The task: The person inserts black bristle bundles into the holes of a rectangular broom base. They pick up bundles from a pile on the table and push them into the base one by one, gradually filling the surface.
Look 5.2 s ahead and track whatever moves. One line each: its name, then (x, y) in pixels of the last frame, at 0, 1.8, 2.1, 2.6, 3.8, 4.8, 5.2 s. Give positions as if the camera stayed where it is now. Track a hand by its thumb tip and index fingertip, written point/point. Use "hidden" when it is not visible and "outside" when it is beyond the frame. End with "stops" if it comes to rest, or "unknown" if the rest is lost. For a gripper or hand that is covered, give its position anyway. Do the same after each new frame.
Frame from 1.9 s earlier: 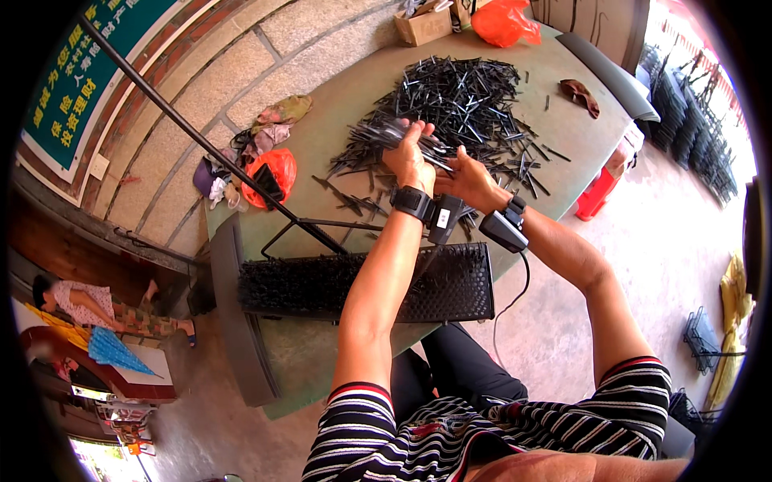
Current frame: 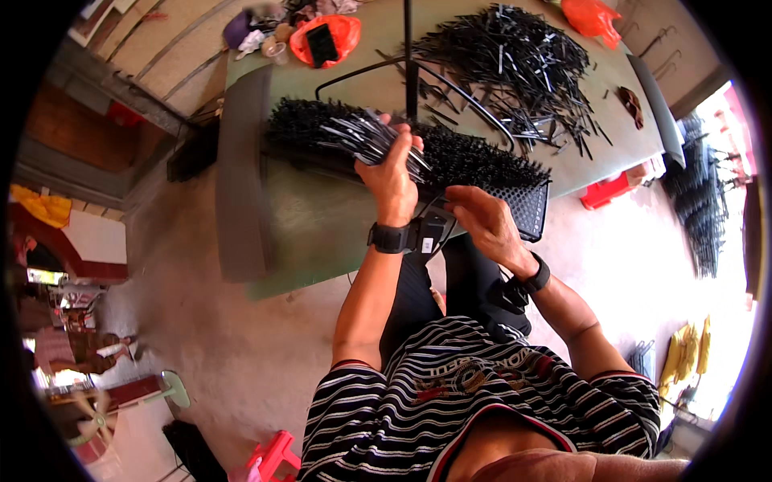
bunch of black bristles: (372, 141) (352, 232) (385, 255) (430, 254) (474, 186) (427, 160) (440, 167)
single black bristle piece: hidden hidden hidden (425, 217) (512, 193) hidden hidden
left hand: (408, 133)/(388, 118) (375, 235)/(371, 226) (406, 272)/(409, 255) (447, 270)/(455, 252) (497, 189)/(495, 183) (451, 156)/(446, 150) (455, 165)/(454, 155)
right hand: (458, 209)/(452, 190) (428, 216)/(424, 204) (379, 220)/(376, 210) (427, 195)/(428, 202) (531, 162)/(523, 165) (460, 287)/(460, 280) (478, 286)/(474, 278)

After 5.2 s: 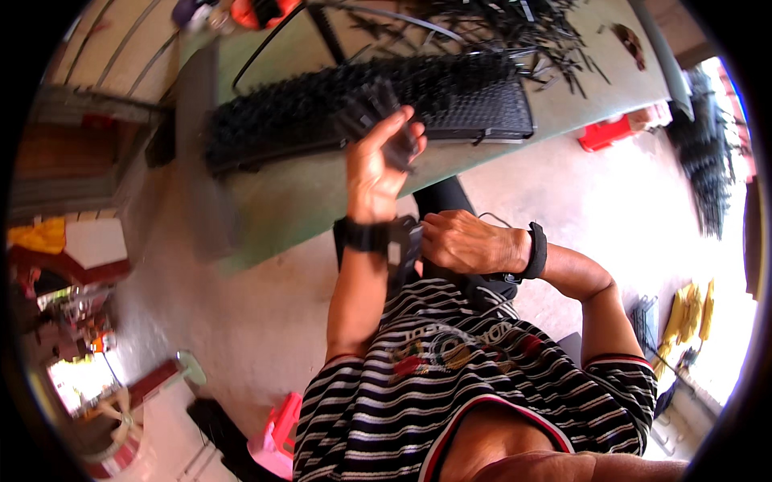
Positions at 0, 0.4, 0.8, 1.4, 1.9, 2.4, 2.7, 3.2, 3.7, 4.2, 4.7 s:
bunch of black bristles: (379, 120) (422, 169) (444, 151) (442, 148) (458, 146) (470, 151) (461, 147) stops
single black bristle piece: hidden (522, 109) (513, 75) (503, 68) hidden hidden hidden hidden hidden hidden hidden
single black bristle piece: hidden hidden hidden hidden hidden (499, 148) (528, 81) (520, 69) hidden hidden hidden
single black bristle piece: hidden hidden hidden hidden hidden hidden hidden hidden (491, 119) (517, 74) (508, 72)
left hand: (396, 116)/(397, 104) (442, 174)/(440, 162) (466, 159)/(464, 151) (464, 156)/(459, 148) (474, 155)/(471, 143) (494, 157)/(490, 146) (487, 153)/(481, 143) (484, 150)/(475, 136) (486, 147)/(479, 133) (489, 151)/(482, 139) (483, 147)/(478, 140)
right hand: (441, 254)/(435, 245) (543, 97)/(543, 84) (529, 68)/(532, 60) (517, 63)/(517, 64) (584, 73)/(573, 64) (507, 124)/(500, 126) (548, 74)/(548, 67) (536, 63)/(538, 59) (502, 98)/(503, 98) (532, 65)/(541, 58) (517, 69)/(521, 64)

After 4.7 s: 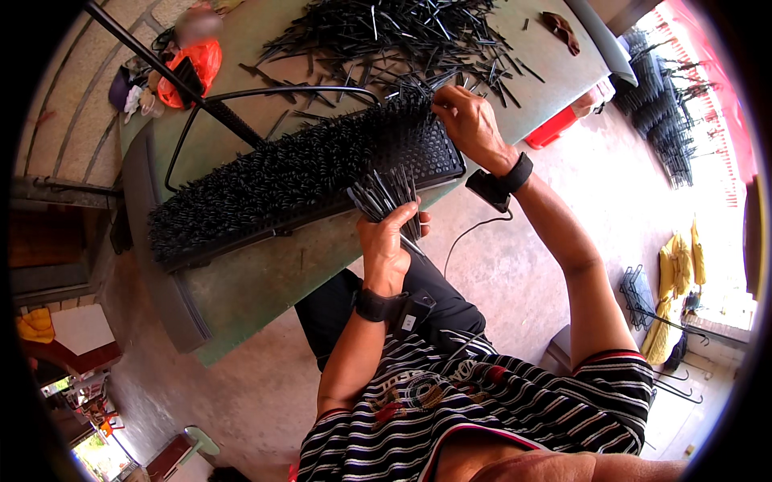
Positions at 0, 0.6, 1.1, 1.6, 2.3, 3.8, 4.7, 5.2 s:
single black bristle piece: hidden (431, 155) (425, 119) hidden hidden hidden hidden hidden
right hand: (439, 105)/(442, 99) (446, 128)/(443, 124) (435, 111)/(435, 100) (438, 163)/(425, 158) (438, 122)/(439, 109) (421, 124)/(423, 118) (436, 114)/(435, 114) (420, 117)/(417, 113)

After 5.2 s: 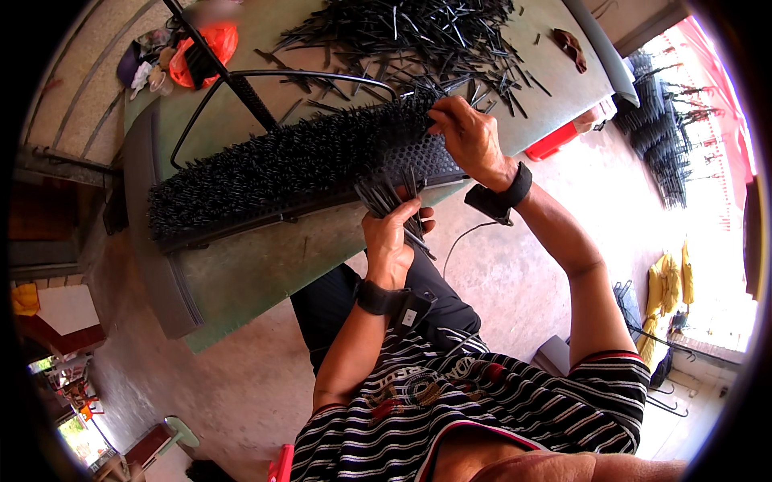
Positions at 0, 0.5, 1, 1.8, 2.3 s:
bunch of black bristles: (393, 202) (397, 206) (388, 204) (374, 205) (376, 208)
left hand: (417, 199)/(411, 191) (423, 200)/(420, 189) (402, 188)/(405, 180) (395, 196)/(391, 188) (401, 205)/(397, 197)
right hand: (439, 116)/(436, 111) (420, 172)/(424, 175) (428, 238)/(420, 207) (443, 254)/(433, 252) (435, 124)/(437, 110)

